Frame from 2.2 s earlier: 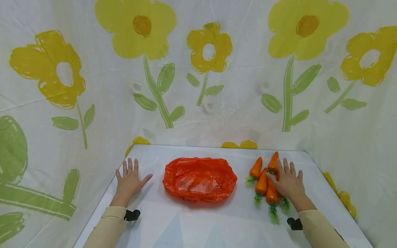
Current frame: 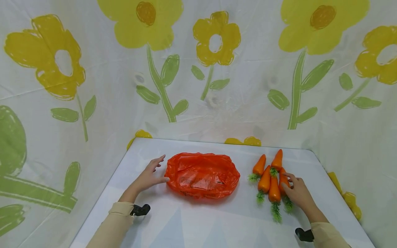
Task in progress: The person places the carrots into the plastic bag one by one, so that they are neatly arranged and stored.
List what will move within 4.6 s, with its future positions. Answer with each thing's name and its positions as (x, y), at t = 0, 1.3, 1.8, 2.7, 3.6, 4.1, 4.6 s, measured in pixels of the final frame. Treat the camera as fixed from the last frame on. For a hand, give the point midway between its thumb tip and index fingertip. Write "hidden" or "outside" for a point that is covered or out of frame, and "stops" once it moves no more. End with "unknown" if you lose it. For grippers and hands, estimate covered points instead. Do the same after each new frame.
left hand: (166, 168) (174, 177) (175, 177) unknown

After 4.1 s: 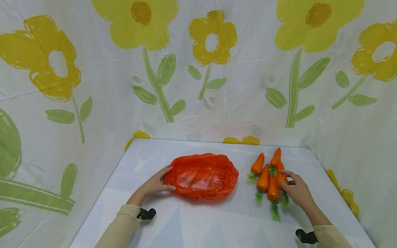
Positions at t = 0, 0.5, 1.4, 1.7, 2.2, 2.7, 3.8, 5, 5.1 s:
orange toy carrot: (281, 176) (278, 175) (272, 173) (270, 172) (266, 171) (262, 171) (252, 172) (240, 172) (240, 172)
right hand: (280, 178) (276, 177) (270, 176) (268, 175) (264, 174) (260, 174) (251, 176) (239, 176) (238, 176)

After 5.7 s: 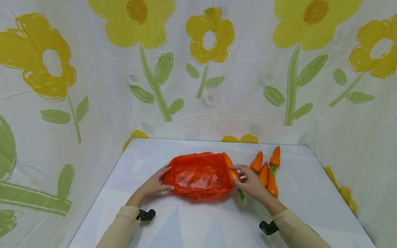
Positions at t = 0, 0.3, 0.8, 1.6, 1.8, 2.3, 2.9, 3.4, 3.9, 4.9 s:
orange toy carrot: (231, 170) (229, 171) (224, 171) (217, 173) (215, 173) (210, 173) (204, 175) (200, 176) (195, 175) (188, 175)
right hand: (230, 175) (226, 175) (222, 175) (215, 177) (212, 177) (208, 177) (202, 179) (198, 179) (193, 179) (184, 177)

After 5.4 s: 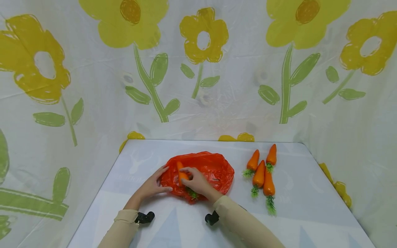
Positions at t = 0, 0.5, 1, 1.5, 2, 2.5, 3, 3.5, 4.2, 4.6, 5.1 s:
right hand: (178, 176) (175, 176) (175, 178) (174, 178) (174, 178) (174, 178) (176, 177) (178, 177) (183, 177) (188, 176) (192, 175)

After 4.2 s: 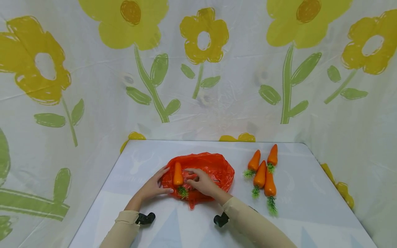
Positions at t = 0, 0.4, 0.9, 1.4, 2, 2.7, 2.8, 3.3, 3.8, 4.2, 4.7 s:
right hand: (184, 177) (188, 176) (193, 176) (199, 174) (206, 173) (213, 174) (215, 174) (222, 172) (227, 172) (233, 171) (240, 168)

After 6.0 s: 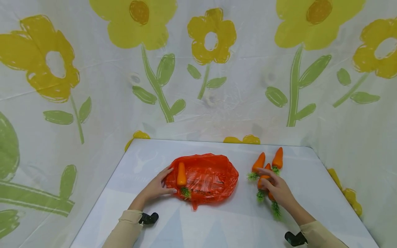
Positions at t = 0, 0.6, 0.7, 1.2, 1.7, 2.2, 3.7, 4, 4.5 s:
right hand: (259, 175) (271, 176) (272, 176) (277, 178) (274, 183) (271, 185) (273, 188) stops

